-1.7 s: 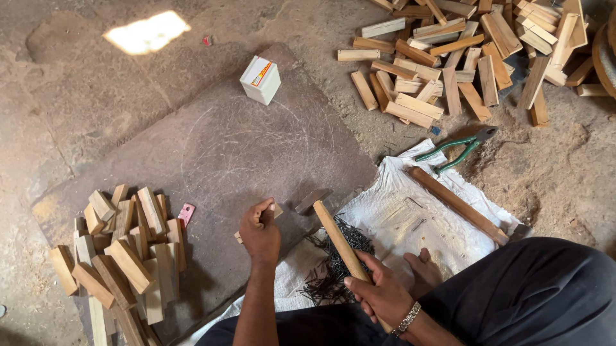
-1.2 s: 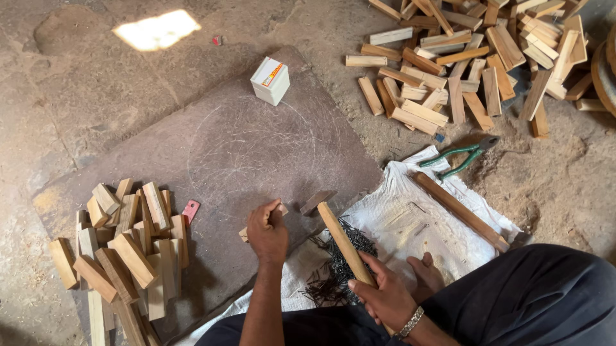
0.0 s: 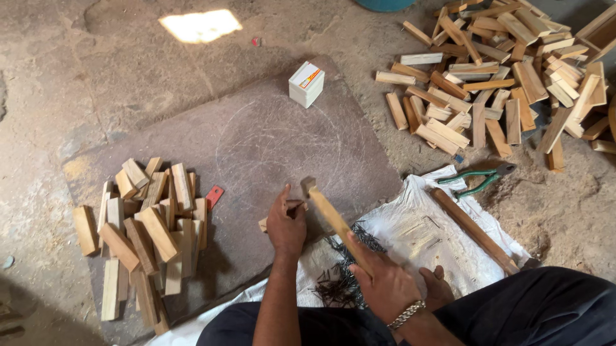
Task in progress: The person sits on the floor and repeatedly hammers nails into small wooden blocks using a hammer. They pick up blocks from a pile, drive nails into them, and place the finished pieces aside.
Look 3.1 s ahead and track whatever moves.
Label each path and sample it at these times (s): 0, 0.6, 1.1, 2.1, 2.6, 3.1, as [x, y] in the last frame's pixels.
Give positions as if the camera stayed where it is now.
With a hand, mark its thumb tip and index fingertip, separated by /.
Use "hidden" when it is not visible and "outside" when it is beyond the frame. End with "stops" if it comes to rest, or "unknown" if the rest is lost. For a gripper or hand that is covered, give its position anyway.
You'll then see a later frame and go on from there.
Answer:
wooden-handled hammer: [342, 229] [341, 225] [355, 241] [356, 246] [373, 247] [373, 247]
pale wooden block: [283, 214] [284, 216] [281, 213] [469, 151] stops
golden-brown wooden block: [85, 231] [85, 231] [85, 231] [85, 231] [85, 231] [67, 234]
left hand: [301, 208]/[288, 186] [292, 213]/[280, 185] [291, 207]/[282, 181] [348, 182]/[332, 163] [92, 256]/[83, 256] [75, 251]/[87, 249]
right hand: [353, 267]/[353, 230] [350, 269]/[355, 235] [356, 281]/[365, 242] [349, 271]/[355, 248] [356, 271]/[357, 260] [356, 268]/[357, 260]

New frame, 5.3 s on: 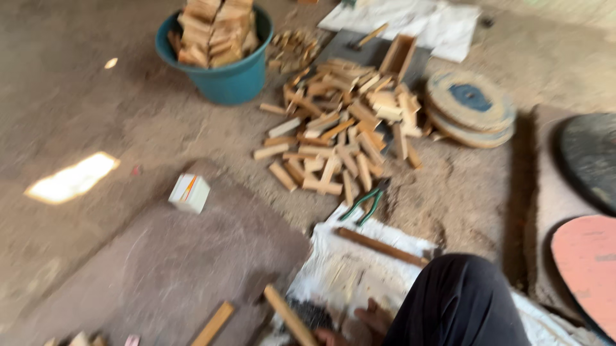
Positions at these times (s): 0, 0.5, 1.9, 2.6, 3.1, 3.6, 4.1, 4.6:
wooden-handled hammer: hidden [312, 328] [327, 336] [285, 308] [288, 307] [291, 310] [307, 321] [283, 334]
golden-brown wooden block: [213, 325] [213, 325] [215, 333] [215, 331] [213, 331] [214, 329] [214, 314] [216, 343]

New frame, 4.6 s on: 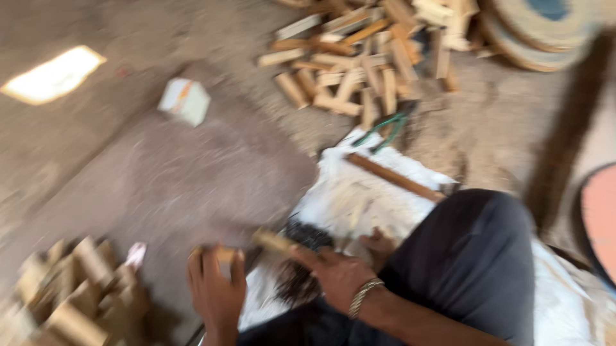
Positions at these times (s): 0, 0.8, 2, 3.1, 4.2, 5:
wooden-handled hammer: [284, 246] [296, 221] [298, 219] [309, 215] [328, 243] [321, 250]
golden-brown wooden block: [218, 255] [237, 252] [237, 252] [217, 242] [208, 247] [208, 247]
left hand: [237, 255]/[219, 247] [333, 243]/[320, 225] [270, 262]/[270, 259] [228, 246]/[219, 233] [297, 258]/[293, 259] [280, 262]/[279, 257]
right hand: [316, 275]/[297, 240] [358, 281]/[340, 258] [495, 317]/[479, 284] [320, 229]/[328, 218] [316, 258]/[323, 258] [306, 264]/[314, 264]

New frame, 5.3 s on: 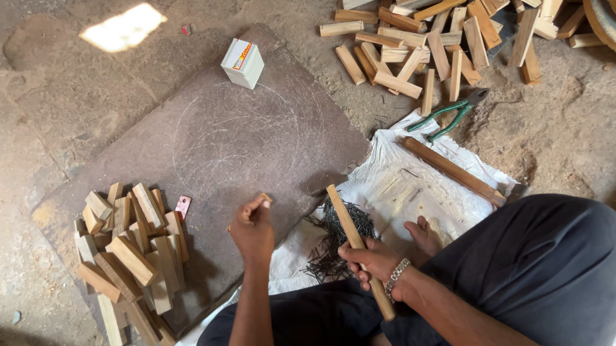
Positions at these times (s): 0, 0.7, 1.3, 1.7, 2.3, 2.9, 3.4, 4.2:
wooden-handled hammer: [354, 240] [364, 246] [308, 209] [313, 206] [313, 208] [331, 215] [332, 238] [330, 237]
golden-brown wooden block: [249, 213] [251, 216] [249, 215] [251, 216] [251, 213] [252, 212] [244, 195] hidden
left hand: [266, 207]/[265, 203] [267, 200]/[265, 196] [275, 198]/[255, 186] [276, 200]/[249, 185] [270, 203]/[242, 184] [269, 200]/[246, 182] [249, 207]/[244, 206] [158, 266]/[137, 272]
right hand: [340, 250]/[347, 253] [356, 240]/[351, 234] [318, 236]/[309, 200] [318, 238]/[313, 204] [318, 233]/[313, 203] [331, 243]/[332, 208] [327, 247]/[331, 223] [322, 244]/[325, 222]

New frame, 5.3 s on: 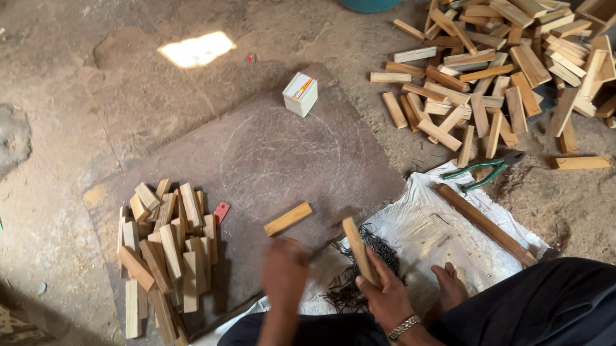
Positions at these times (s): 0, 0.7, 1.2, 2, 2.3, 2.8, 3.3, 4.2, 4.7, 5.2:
wooden-handled hammer: [362, 256] [374, 261] [371, 266] [371, 271] [363, 246] [353, 239] [336, 224] [351, 240] [364, 256] [360, 256]
left hand: [303, 257]/[300, 248] [357, 281]/[357, 280] [300, 220]/[300, 214] [298, 215]/[297, 212] [303, 213]/[301, 206] [309, 213]/[294, 197] [310, 215]/[289, 195] [301, 216]/[275, 190] [282, 221]/[261, 213] [290, 227]/[287, 213]
right hand: [358, 278]/[368, 247] [368, 283]/[377, 244] [366, 286]/[375, 250] [365, 291]/[375, 256] [367, 255]/[370, 223] [362, 270]/[362, 237] [350, 254]/[344, 222] [361, 269]/[359, 234] [364, 283]/[366, 242] [357, 283]/[362, 243]

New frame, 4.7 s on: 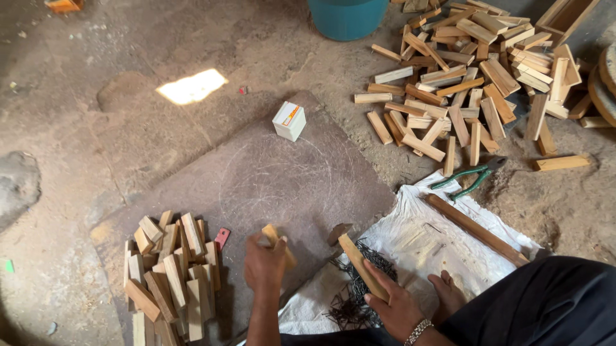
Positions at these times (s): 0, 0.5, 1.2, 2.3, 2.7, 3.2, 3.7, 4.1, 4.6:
wooden-handled hammer: [364, 271] [360, 271] [344, 247] [367, 279] [368, 282] [369, 284] [371, 284] [367, 273] [336, 244]
tan wooden block: [279, 245] [291, 239] [285, 243] stops
left hand: [282, 242]/[262, 236] [290, 248]/[287, 235] [363, 290]/[358, 288] [298, 249]/[297, 244] [288, 232]/[290, 228] [291, 234]/[291, 226] [294, 235]/[295, 225] [301, 234]/[295, 219] [307, 233]/[278, 214]
right hand: [366, 298]/[365, 257] [360, 299]/[361, 259] [348, 273]/[347, 239] [362, 297]/[368, 258] [363, 305]/[367, 264] [365, 306]/[367, 263] [367, 306]/[370, 264] [370, 299]/[366, 259] [348, 272]/[340, 239]

